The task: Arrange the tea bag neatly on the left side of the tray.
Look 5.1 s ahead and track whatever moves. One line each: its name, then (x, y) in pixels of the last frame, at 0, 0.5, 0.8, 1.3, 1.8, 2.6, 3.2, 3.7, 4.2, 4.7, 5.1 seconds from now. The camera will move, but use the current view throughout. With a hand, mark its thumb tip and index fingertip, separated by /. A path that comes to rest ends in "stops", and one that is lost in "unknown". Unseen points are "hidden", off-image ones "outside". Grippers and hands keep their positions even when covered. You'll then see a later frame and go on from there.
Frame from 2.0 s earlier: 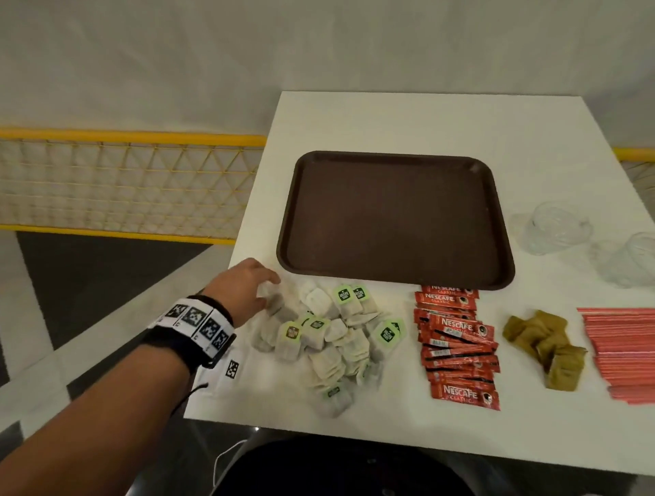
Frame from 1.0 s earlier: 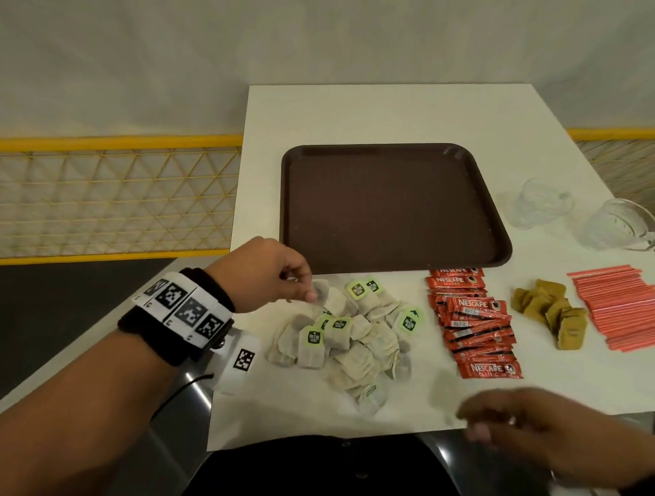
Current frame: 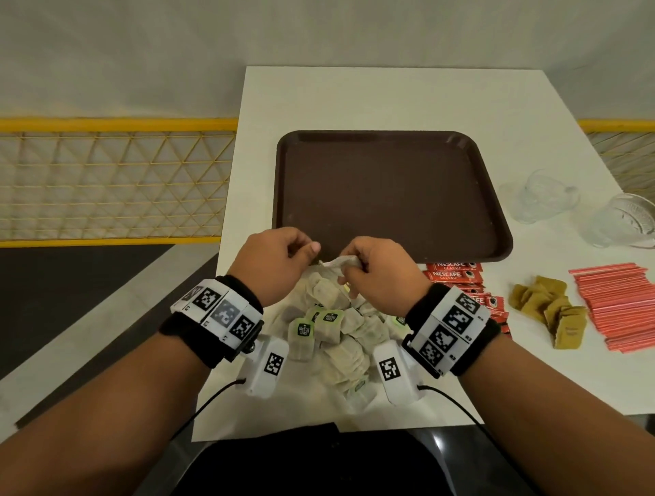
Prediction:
tea bag with green tag: (343, 263) (365, 243) (353, 227) (352, 207) (362, 170) (354, 166) (311, 168) (299, 160) (300, 157) stops
tea bag with green tag: (323, 289) (322, 263) (332, 237) (331, 202) (296, 158) (299, 148) (301, 142) stops
tea bag with green tag: (355, 288) (355, 288) (355, 288) (355, 288) (355, 288) (355, 288) (355, 288) (354, 286) (355, 246) stops
tea bag with green tag: hidden hidden hidden (328, 292) (328, 292) (328, 292) (328, 292) (328, 292) (328, 292) (327, 294) (331, 276)
left hand: (319, 243)/(313, 250) (322, 254)/(319, 252) (331, 226)/(338, 219) (334, 192)/(328, 196) (294, 151)/(290, 145) (358, 138)/(352, 141) (313, 160)/(308, 157) (302, 155)/(291, 148) (315, 159)/(308, 155) (321, 301)/(337, 287) (321, 280)/(326, 275)
right hand: (348, 265)/(340, 268) (349, 257)/(341, 242) (334, 229)/(333, 242) (325, 211)/(336, 218) (351, 178)/(354, 169) (347, 168)/(344, 169) (349, 263)/(357, 259) (352, 300)/(377, 283) (356, 254)/(363, 257) (364, 244)/(361, 240) (356, 257)/(349, 257)

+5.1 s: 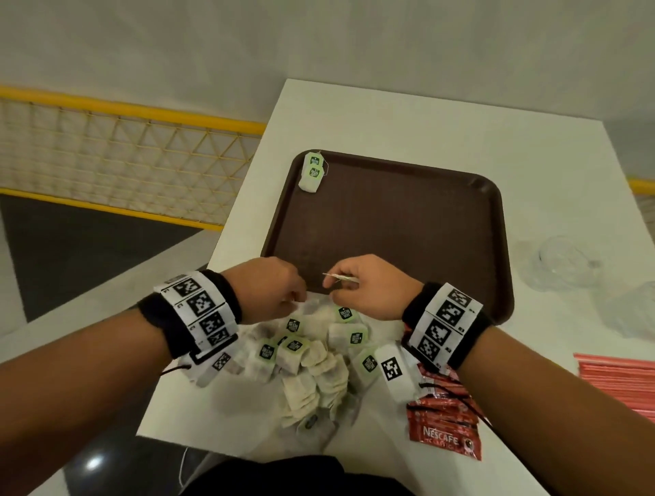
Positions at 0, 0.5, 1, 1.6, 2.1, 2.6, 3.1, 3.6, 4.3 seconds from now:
tea bag with green tag: (343, 277) (334, 233) (363, 220) (370, 211) (360, 215) (337, 210) (299, 216) (303, 200) (301, 196)
tea bag with green tag: (307, 304) (322, 235) (337, 214) (302, 203) (308, 189) (307, 184) (307, 179) stops
tea bag with green tag: (345, 314) (345, 314) (345, 314) (345, 314) (345, 314) (345, 314) (345, 314) (347, 313) (385, 302)
left hand: (295, 306)/(303, 301) (309, 228)/(307, 232) (322, 203)/(331, 191) (305, 193)/(303, 184) (318, 174)/(315, 165) (333, 199)/(336, 196) (298, 204)/(298, 199) (308, 188)/(302, 179) (351, 345)/(354, 324)
right hand: (333, 291)/(326, 289) (332, 229)/(323, 240) (330, 222)/(337, 231) (365, 224)/(368, 218) (354, 211)/(358, 213) (328, 216)/(336, 204) (345, 300)/(367, 305) (350, 322)/(361, 321) (380, 319)/(387, 298)

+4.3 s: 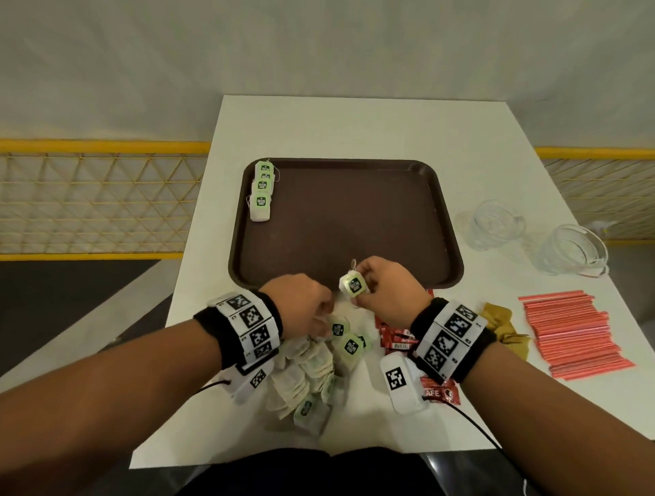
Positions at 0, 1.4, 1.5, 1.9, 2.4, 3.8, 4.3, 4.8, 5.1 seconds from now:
tea bag with green tag: (353, 284) (324, 235) (321, 240) (312, 240) (287, 224) (256, 221) stops
tea bag with green tag: (334, 328) (254, 221) (256, 221) (258, 203) hidden (255, 207) stops
tea bag with green tag: hidden hidden hidden hidden hidden (306, 338) (310, 327) (256, 256) (251, 241)
tea bag with green tag: hidden hidden hidden hidden hidden hidden (343, 334) (345, 321) (337, 306)
left hand: (330, 330)/(329, 312) (256, 219)/(241, 207) (258, 219)/(244, 206) (264, 206)/(246, 197) (287, 216)/(285, 212) (309, 351)/(312, 328) (309, 322)/(309, 319) (255, 244)/(256, 239) (249, 229)/(247, 228)
right hand: (351, 301)/(354, 281) (317, 242)/(318, 245) (315, 243)/(315, 244) (312, 243)/(309, 240) (299, 250)/(298, 245) (343, 321)/(339, 317) (351, 319)/(336, 325) (361, 302)/(333, 308) (344, 303)/(319, 294)

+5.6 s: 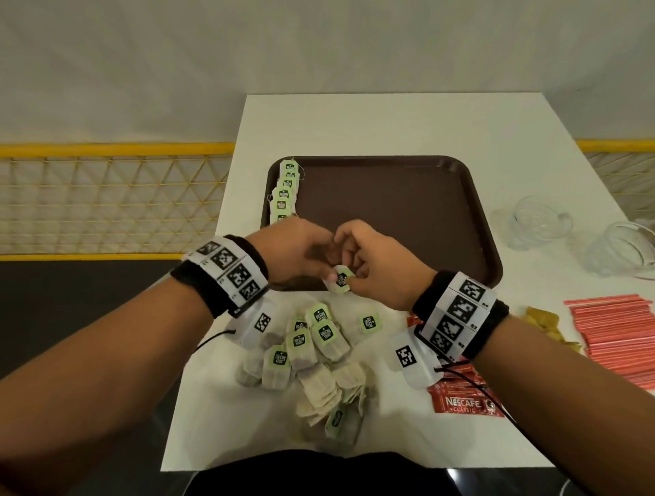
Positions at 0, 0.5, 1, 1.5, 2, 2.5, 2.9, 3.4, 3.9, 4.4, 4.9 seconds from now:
tea bag with green tag: (340, 279) (277, 244) stops
tea bag with green tag: (366, 324) (366, 324) (363, 310) (359, 294) (371, 280) (357, 274) (358, 258) (350, 253) (349, 262) (361, 264) (368, 270)
tea bag with green tag: (330, 340) (330, 340) (330, 340) (330, 340) (334, 338) (343, 280) (285, 232) (281, 266) (284, 262) stops
tea bag with green tag: (319, 316) (319, 316) (319, 316) (319, 316) (319, 316) (319, 316) (319, 316) (319, 316) (319, 316) (319, 316) (340, 327)
left hand: (336, 278)/(324, 266) (280, 249)/(271, 235) (283, 250)/(270, 228) (316, 277)/(316, 268) (324, 332)/(325, 325) (337, 283)/(329, 278) (280, 232)/(274, 229) (281, 256)/(268, 241) (300, 233)/(271, 227) (335, 299)/(326, 303) (341, 339)/(327, 307)
right hand: (345, 281)/(333, 243) (353, 317)/(352, 300) (364, 329)/(361, 318) (361, 303)/(360, 299) (370, 291)/(369, 291) (339, 287)/(338, 286) (346, 278)/(347, 254) (348, 260)/(352, 258) (345, 264)/(348, 263) (355, 265)/(366, 273) (369, 278)/(373, 279)

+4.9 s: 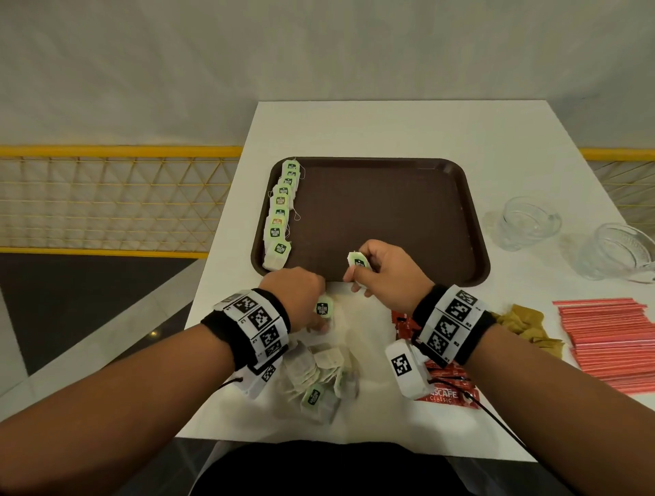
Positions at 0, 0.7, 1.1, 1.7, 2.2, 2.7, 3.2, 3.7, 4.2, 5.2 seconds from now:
tea bag with green tag: (358, 263) (361, 249) (357, 233) (354, 235) (345, 218) (337, 209) (305, 178) stops
tea bag with green tag: (322, 310) (334, 248) (301, 175) (309, 170) stops
left hand: (326, 325)/(316, 295) (334, 249)/(333, 245) (303, 169)/(304, 162) (313, 178)/(299, 166) (332, 157)/(323, 166) (333, 205)/(334, 203) (306, 173)/(301, 161) (316, 174)/(315, 161) (274, 330)/(271, 310) (279, 299)/(276, 289)
right hand: (354, 267)/(358, 268) (333, 258)/(342, 257) (351, 237)/(350, 239) (343, 229)/(349, 230) (335, 213)/(338, 216) (328, 215)/(333, 220) (349, 234)/(352, 232) (344, 264)/(345, 257) (281, 336)/(311, 326) (307, 298)/(319, 295)

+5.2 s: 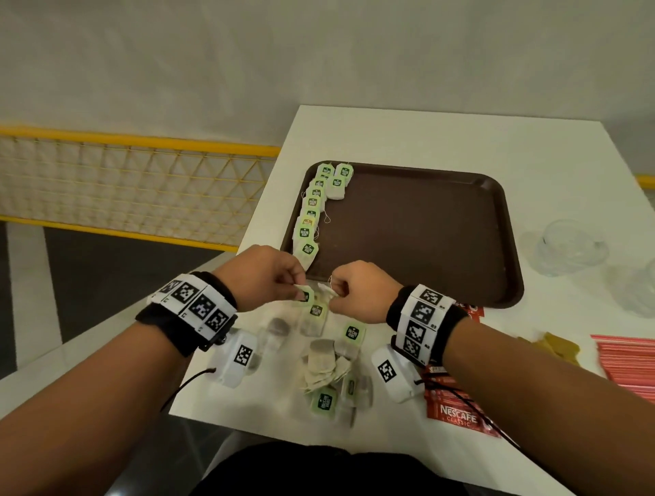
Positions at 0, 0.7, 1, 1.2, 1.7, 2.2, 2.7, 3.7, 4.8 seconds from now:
tea bag with green tag: (305, 295) (336, 216) (333, 196) (335, 197) (334, 187) stops
tea bag with green tag: (327, 289) (366, 236) (365, 230) (364, 225) (359, 224) (344, 188) (333, 206) stops
tea bag with green tag: (350, 340) (350, 340) (350, 340) (350, 340) (350, 340) (350, 340) (351, 338) (364, 291) (361, 261)
tea bag with green tag: (314, 318) (314, 318) (314, 318) (314, 318) (314, 318) (314, 318) (314, 318) (316, 321) (334, 249)
left hand: (303, 298)/(302, 288) (340, 212)/(336, 208) (336, 190)/(329, 186) (338, 191)/(331, 185) (365, 213)/(363, 214) (341, 188)/(340, 186) (331, 201)/(332, 193) (311, 333)/(315, 308) (338, 242)/(334, 239)
right hand: (331, 300)/(342, 299) (360, 247)/(363, 240) (360, 237)/(364, 238) (357, 231)/(362, 232) (361, 224)/(365, 228) (353, 260)/(360, 248) (352, 344)/(356, 321) (359, 298)/(356, 305) (347, 268)/(350, 259)

